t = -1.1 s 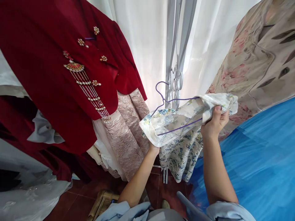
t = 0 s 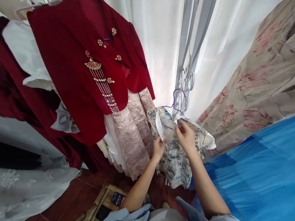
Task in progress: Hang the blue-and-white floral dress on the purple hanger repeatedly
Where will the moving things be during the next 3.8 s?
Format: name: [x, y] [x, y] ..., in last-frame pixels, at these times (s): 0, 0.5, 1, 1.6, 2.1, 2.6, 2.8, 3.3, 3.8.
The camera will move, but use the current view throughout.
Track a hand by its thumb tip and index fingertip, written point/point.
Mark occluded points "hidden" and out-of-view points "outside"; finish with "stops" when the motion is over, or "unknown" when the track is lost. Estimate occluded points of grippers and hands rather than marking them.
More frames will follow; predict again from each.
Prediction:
blue-and-white floral dress: [176, 150] [174, 139] [180, 141] [180, 142] [177, 141] [173, 145] [176, 144] [177, 142] [174, 141]
left hand: [167, 140]/[166, 140] [168, 146]/[166, 146] [168, 146]/[168, 147] [172, 147]/[171, 148] [179, 161]/[175, 165] [186, 133]/[181, 137] [187, 118]/[183, 123] [176, 117]/[179, 115] [175, 115]/[176, 117]
right hand: [176, 126]/[176, 123] [173, 154]/[173, 152] [171, 158]/[171, 152] [185, 153]/[182, 152] [172, 164]/[171, 167] [174, 161]/[173, 169] [175, 157]/[175, 166] [178, 146]/[177, 150] [175, 118]/[176, 121]

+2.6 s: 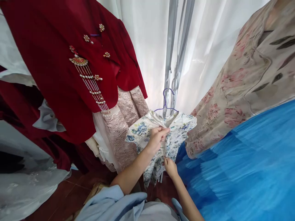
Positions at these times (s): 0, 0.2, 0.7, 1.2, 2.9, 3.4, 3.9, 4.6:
blue-and-white floral dress: [162, 142] [164, 141] [164, 139] [161, 138] hidden [171, 153] [177, 186] [149, 147]
left hand: [171, 129]/[168, 133] [172, 115]/[168, 120] [163, 115]/[166, 113] [163, 113]/[163, 115] unknown
right hand: [164, 157]/[163, 165] [164, 154]/[164, 163] [166, 143]/[165, 147] [162, 115]/[164, 118] [155, 152]/[155, 147] [151, 163]/[150, 156] [187, 168]/[191, 174] [168, 127]/[170, 121]

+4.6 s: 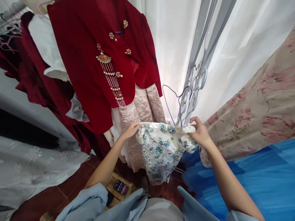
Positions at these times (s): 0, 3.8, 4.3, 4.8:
blue-and-white floral dress: [162, 147] [175, 148] [175, 149] [176, 144]
right hand: [185, 130]/[187, 123] [170, 167]/[173, 166] [167, 170]/[168, 177] [165, 175]/[163, 184]

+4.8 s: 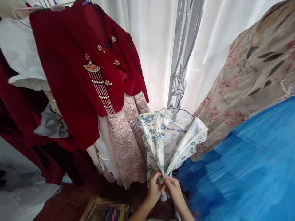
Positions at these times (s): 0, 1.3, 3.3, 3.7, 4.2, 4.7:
blue-and-white floral dress: [168, 144] [170, 145] [175, 186] [171, 165] [169, 154] [164, 133]
left hand: [165, 181]/[164, 181] [183, 120]/[181, 124] [152, 178]/[151, 179] [148, 165]/[140, 172] [138, 156]/[139, 154] [139, 104]/[141, 104]
right hand: [163, 176]/[162, 187] [177, 122]/[175, 130] [201, 162]/[204, 162] [196, 131]/[197, 132] [188, 124]/[189, 122] [190, 124]/[189, 123]

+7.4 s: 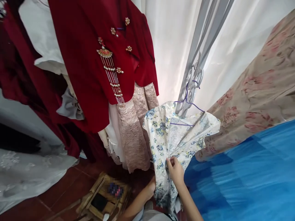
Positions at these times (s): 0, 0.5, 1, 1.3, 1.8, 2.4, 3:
blue-and-white floral dress: [175, 144] [176, 143] [180, 137] [179, 136] [179, 139] [183, 137] [172, 136]
right hand: [167, 159]/[169, 163] [168, 172]/[170, 181] [173, 156]/[175, 166] [183, 122]/[181, 128] [189, 115]/[188, 120] [189, 116]/[188, 124] [174, 146]/[174, 146]

